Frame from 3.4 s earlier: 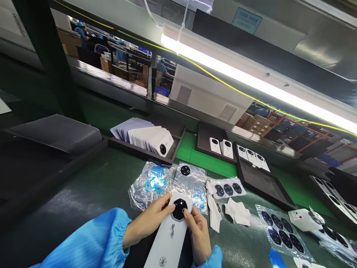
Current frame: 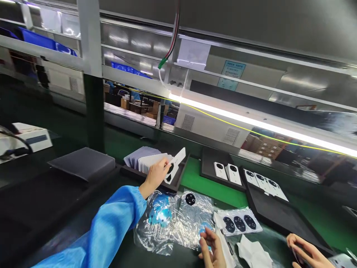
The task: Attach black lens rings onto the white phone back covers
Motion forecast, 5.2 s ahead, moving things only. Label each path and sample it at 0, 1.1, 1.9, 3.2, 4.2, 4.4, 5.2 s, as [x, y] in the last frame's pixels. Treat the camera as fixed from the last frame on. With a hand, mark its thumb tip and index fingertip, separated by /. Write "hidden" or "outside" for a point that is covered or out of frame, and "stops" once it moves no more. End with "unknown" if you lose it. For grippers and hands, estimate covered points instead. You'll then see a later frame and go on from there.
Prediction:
white phone back cover: [175, 164] [171, 168] [168, 169] stops
clear sheet of six black lens rings: [238, 223] [238, 223] [238, 223] [232, 224] [211, 208] [188, 217] [175, 218]
left hand: [170, 165]/[168, 165] [176, 180]/[175, 177] outside/[194, 267] outside [197, 205]/[202, 190] [189, 194]/[190, 199] [176, 183]/[171, 190]
right hand: [204, 236]/[204, 229] [200, 239]/[197, 234] [223, 229]/[222, 229] [240, 198]/[238, 198] [218, 196]/[219, 199] [203, 204]/[202, 209] [191, 212]/[194, 209]

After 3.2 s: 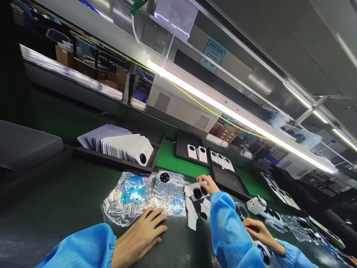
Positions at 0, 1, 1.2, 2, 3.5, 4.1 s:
clear sheet of six black lens rings: [198, 191] [186, 183] [165, 194] [152, 195] [144, 249] [170, 203]
left hand: [155, 232]/[167, 231] [176, 181]/[180, 168] [170, 173]/[170, 177] [156, 164]/[150, 171] [144, 206]/[143, 207] [165, 174]/[162, 176]
right hand: [207, 172]/[206, 173] [194, 173]/[194, 175] [182, 180]/[180, 184] [170, 188]/[172, 185] [160, 223]/[159, 222] [179, 191]/[181, 194]

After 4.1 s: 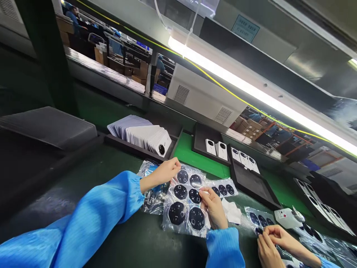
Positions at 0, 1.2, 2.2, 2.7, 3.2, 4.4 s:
clear sheet of six black lens rings: [187, 199] [181, 196] [180, 197] stops
left hand: [183, 168]/[180, 170] [180, 173]/[182, 174] [179, 175]/[180, 178] [180, 175]/[177, 179] [174, 168]/[176, 172] [177, 174]/[179, 174]
right hand: [197, 189]/[199, 192] [184, 170]/[182, 176] [181, 175]/[180, 178] [180, 175]/[179, 179] [184, 182]/[183, 185] [189, 190]/[185, 192]

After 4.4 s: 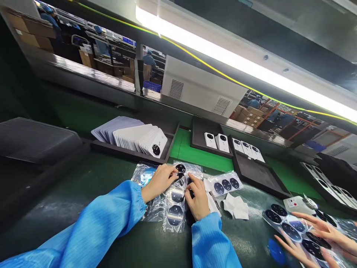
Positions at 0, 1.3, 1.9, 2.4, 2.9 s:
clear protective film: [181, 204] [181, 206] [181, 213] [180, 217] [187, 255]
left hand: [175, 174]/[178, 173] [175, 179]/[179, 183] [183, 180]/[187, 184] [187, 193]/[196, 187] [186, 203]/[195, 191]
right hand: [189, 190]/[185, 193] [188, 192]/[181, 192] [193, 200]/[189, 192] [191, 219]/[183, 224] outside

